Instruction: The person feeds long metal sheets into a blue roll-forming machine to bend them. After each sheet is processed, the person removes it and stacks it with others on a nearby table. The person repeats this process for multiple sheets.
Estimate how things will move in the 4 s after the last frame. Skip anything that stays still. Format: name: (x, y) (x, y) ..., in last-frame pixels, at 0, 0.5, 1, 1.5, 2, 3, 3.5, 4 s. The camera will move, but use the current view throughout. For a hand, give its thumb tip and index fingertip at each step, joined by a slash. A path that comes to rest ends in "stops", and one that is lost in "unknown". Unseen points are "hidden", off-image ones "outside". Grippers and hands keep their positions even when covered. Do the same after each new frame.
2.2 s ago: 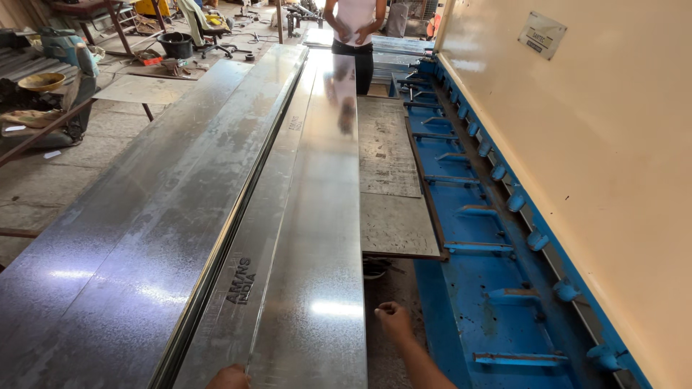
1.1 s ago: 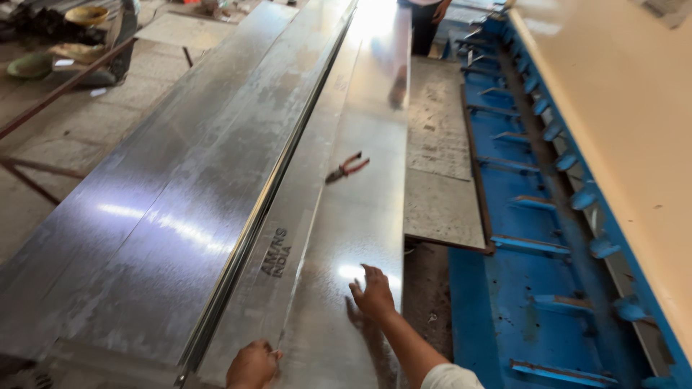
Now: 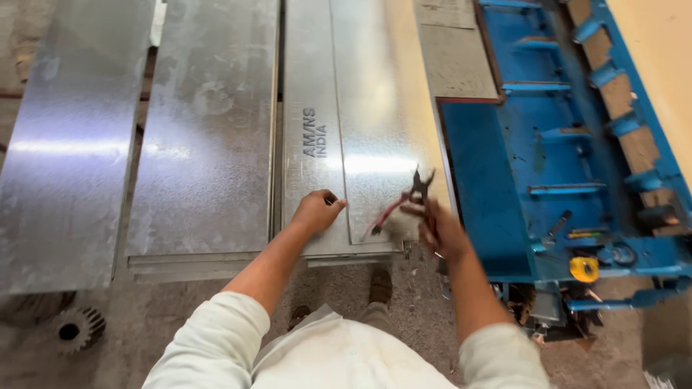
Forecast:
red-handled pliers: (416, 200) (363, 275) (355, 281) (354, 267) (351, 267) (497, 305) (548, 259) (552, 255)
plain long metal sheet: (384, 113) (386, 121) (387, 140) (387, 139) (389, 137) (367, 119) (384, 111) (404, 103)
left hand: (344, 202)/(334, 203) (366, 249)/(378, 267) (355, 262)/(353, 267) (356, 219)/(345, 219) (358, 222)/(347, 216) (325, 229)/(317, 225) unknown
right hand: (435, 196)/(409, 202) (370, 296)/(364, 288) (367, 323)/(343, 296) (362, 300)/(348, 289) (354, 287)/(344, 294) (483, 318)/(491, 313) (530, 273)/(549, 268) (401, 221)/(412, 202)

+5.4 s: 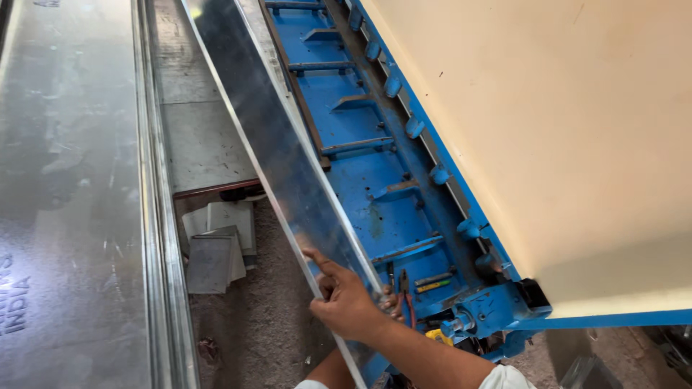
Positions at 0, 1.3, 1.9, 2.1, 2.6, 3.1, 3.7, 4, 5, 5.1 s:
plain long metal sheet: (287, 173) (359, 150) (402, 164) (405, 164) (413, 167) (402, 167) (395, 162) (404, 174) (390, 146) (388, 146)
left hand: (375, 282)/(400, 286) (360, 284)/(358, 285) (403, 269)/(399, 274) (405, 267)/(403, 272) (405, 262)/(401, 268) (412, 285)/(410, 297) (405, 287)/(401, 296) (407, 287)/(401, 296) (407, 287)/(409, 296) (409, 289)/(411, 298)
right hand: (320, 303)/(309, 249) (404, 319)/(407, 309) (416, 301)/(418, 293) (425, 300)/(437, 282) (421, 305)/(441, 296) (426, 310)/(430, 284) (421, 304)/(434, 282) (422, 301)/(434, 280) (424, 300)/(440, 288) (424, 301)/(440, 286)

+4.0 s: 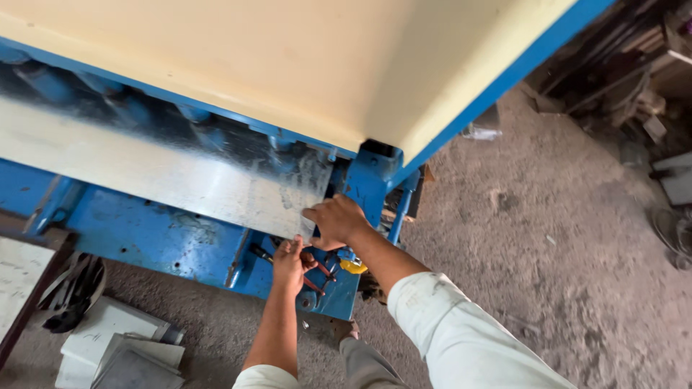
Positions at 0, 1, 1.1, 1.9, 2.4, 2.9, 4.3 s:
plain long metal sheet: (162, 157) (89, 153) (86, 155) (119, 155) (122, 154) (134, 154) (68, 163)
right hand: (314, 245)/(307, 214) (316, 243)/(317, 214) (316, 243)/(316, 213) (313, 241)/(324, 213) (314, 242)/(327, 215) (316, 241)/(328, 216) (305, 247)/(311, 216)

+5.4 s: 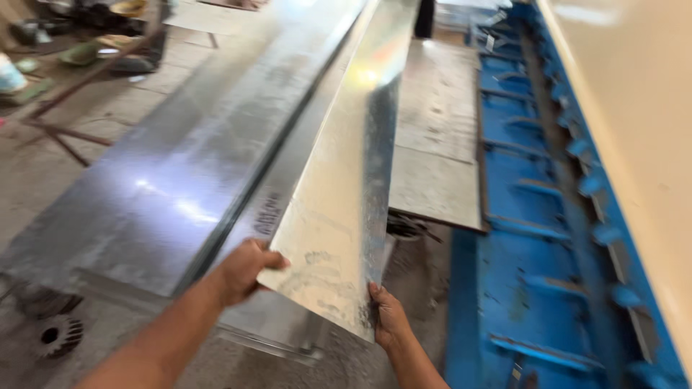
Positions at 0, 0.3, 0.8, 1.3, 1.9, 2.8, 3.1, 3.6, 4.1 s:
plain long metal sheet: (346, 162) (262, 132) (213, 110) (190, 123) (194, 137) (173, 144) stops
long metal sheet stamped AM/NS INDIA: (279, 189) (279, 189) (279, 189) (279, 189) (279, 189) (279, 189) (329, 195) (401, 182) (357, 132)
left hand: (287, 259)/(290, 259) (181, 181)/(172, 190) (128, 181)/(113, 184) (114, 198)/(94, 199) (125, 211)/(97, 205) (271, 294)/(281, 283) (284, 303)/(305, 285) (312, 297)/(330, 281) (276, 228)/(288, 235)
right hand: (373, 281)/(362, 283) (278, 233)/(275, 234) (198, 207)/(208, 216) (152, 239)/(194, 230) (171, 244)/(176, 248) (357, 321)/(360, 317) (373, 336)/(372, 332) (366, 327)/(348, 316) (355, 280)/(346, 283)

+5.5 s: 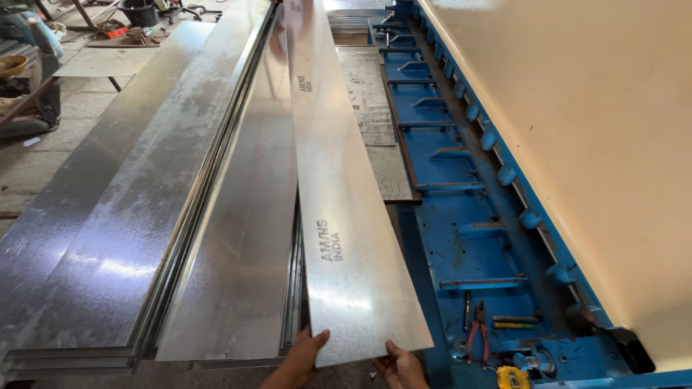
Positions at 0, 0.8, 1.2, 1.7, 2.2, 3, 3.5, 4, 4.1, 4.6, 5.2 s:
long metal sheet stamped AM/NS INDIA: (341, 178) (387, 197) (429, 202) (443, 210) (464, 203) (478, 222) (474, 224) (474, 224) (474, 222) (464, 209) (460, 204)
left hand: (327, 331)/(324, 328) (402, 329)/(403, 326) (442, 343)/(442, 346) (452, 339)/(450, 340) (477, 332)/(473, 339) (483, 323)/(478, 330) (475, 323)/(462, 325) (472, 323)/(461, 324) (472, 323)/(462, 324) (471, 326)/(463, 329) (469, 326)/(461, 329)
right hand: (390, 340)/(386, 338) outside outside (522, 371)/(519, 366) (525, 350)/(527, 347) (530, 350)/(531, 342) (532, 352)/(532, 344) (533, 351)/(532, 344) (532, 350)/(532, 343) (499, 338)/(515, 333) (508, 347)/(507, 343)

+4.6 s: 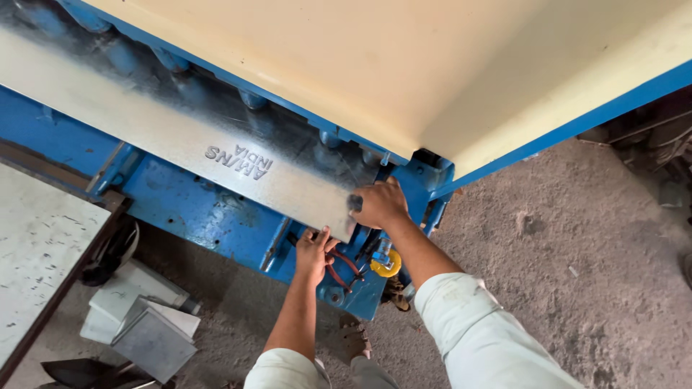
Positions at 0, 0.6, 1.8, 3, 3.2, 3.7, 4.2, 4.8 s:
long metal sheet stamped AM/NS INDIA: (189, 130) (178, 129) (186, 129) (184, 126) (183, 126) (182, 122) (166, 122) (29, 188)
left hand: (325, 227)/(323, 234) (324, 227)/(322, 234) (323, 227)/(321, 236) (323, 228)/(322, 236) (323, 227)/(322, 236) (322, 229)/(320, 236) (322, 228)/(323, 236) (267, 283)/(264, 275)
right hand: (353, 216)/(355, 194) (364, 214)/(360, 211) (372, 214)/(360, 213) (372, 214)/(361, 211) (374, 214)/(362, 211) (370, 215)/(361, 212) (350, 210)/(355, 206) (352, 225)/(352, 219)

